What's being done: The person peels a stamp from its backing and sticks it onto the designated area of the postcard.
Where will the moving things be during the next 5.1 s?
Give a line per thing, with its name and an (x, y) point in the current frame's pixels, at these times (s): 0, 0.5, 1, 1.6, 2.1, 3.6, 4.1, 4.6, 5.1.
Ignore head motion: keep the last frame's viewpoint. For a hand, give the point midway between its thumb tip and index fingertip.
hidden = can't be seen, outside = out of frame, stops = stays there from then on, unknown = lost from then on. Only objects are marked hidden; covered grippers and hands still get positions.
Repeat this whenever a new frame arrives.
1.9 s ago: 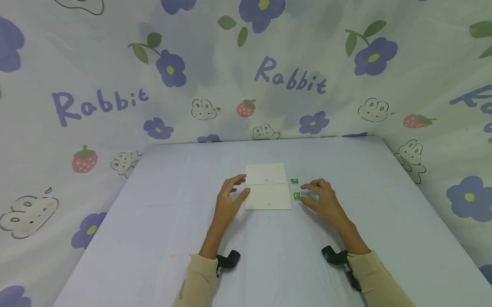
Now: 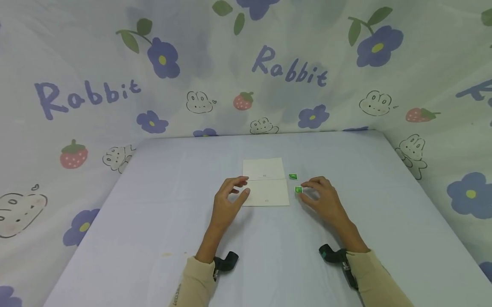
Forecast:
green stamp: (298, 189) (299, 189) (299, 189) (297, 190) (296, 192) (293, 194) (292, 194) (290, 196) (288, 197)
left hand: (241, 184) (243, 186) (247, 189) (251, 190) (253, 193) (258, 195) (260, 196) (261, 197) (265, 199)
right hand: (293, 193) (294, 193) (294, 193) (292, 193) (291, 195) (288, 197) (287, 198) (286, 198) (284, 201)

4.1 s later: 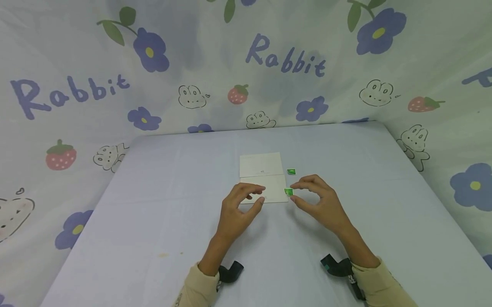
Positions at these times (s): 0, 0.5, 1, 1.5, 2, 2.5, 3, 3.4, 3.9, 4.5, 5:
green stamp: (289, 192) (287, 194) (285, 196) (282, 198) (280, 200) (279, 202) (278, 203) (277, 201) stops
left hand: (255, 195) (257, 196) (261, 198) (262, 200) (264, 203) (267, 205) (266, 207) (263, 204) stops
right hand: (284, 195) (283, 197) (281, 200) (278, 202) (276, 203) (274, 205) (273, 207) (275, 201) (274, 206) (270, 206) (273, 204)

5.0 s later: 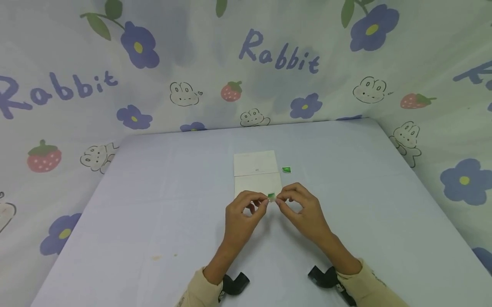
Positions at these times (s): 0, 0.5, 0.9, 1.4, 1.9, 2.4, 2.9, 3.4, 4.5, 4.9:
green stamp: (271, 197) (268, 193) (265, 192) (263, 191) (264, 191) (266, 192) (274, 200) (278, 197) (281, 191) (281, 191)
clear stamp backing: hidden (279, 192) (288, 190) (288, 193) (290, 192) hidden hidden hidden hidden hidden
left hand: (258, 202) (253, 198) (250, 197) (249, 196) (249, 196) (252, 197) (260, 203) (261, 203) (230, 179) (229, 174)
right hand: (268, 203) (277, 196) (283, 192) (285, 194) (288, 194) (280, 193) (272, 201) (274, 200) (278, 193) (279, 193)

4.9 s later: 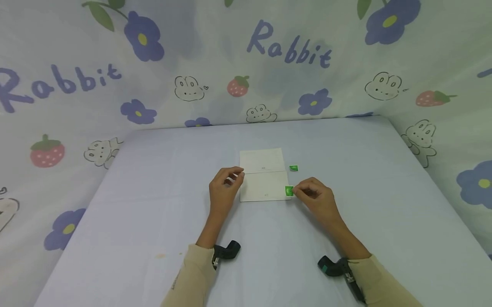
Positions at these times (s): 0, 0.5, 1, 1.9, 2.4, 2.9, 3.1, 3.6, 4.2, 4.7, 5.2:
green stamp: (289, 191) (289, 191) (289, 190) (289, 177) (289, 168) (287, 160) (286, 157) (283, 154) (279, 150) stops
left hand: (235, 173) (234, 166) (233, 162) (234, 169) stops
right hand: (287, 193) (287, 192) (286, 192) (286, 178) (285, 168) (284, 159) (283, 157) (280, 153) (276, 150) stops

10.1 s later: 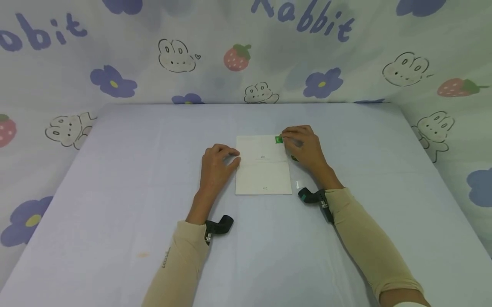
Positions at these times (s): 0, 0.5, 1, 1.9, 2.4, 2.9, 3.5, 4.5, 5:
green stamp: (294, 159) (294, 159) (294, 159) (297, 158) (298, 160) (299, 160) (299, 162) (300, 169) (300, 172)
left hand: (230, 157) (230, 157) (230, 157) (230, 156) (231, 156) (231, 158) (232, 163) (234, 167) (235, 171)
right hand: (275, 138) (283, 143) (285, 152) (289, 160) (290, 161) (290, 162) (290, 166) (291, 172) (291, 176)

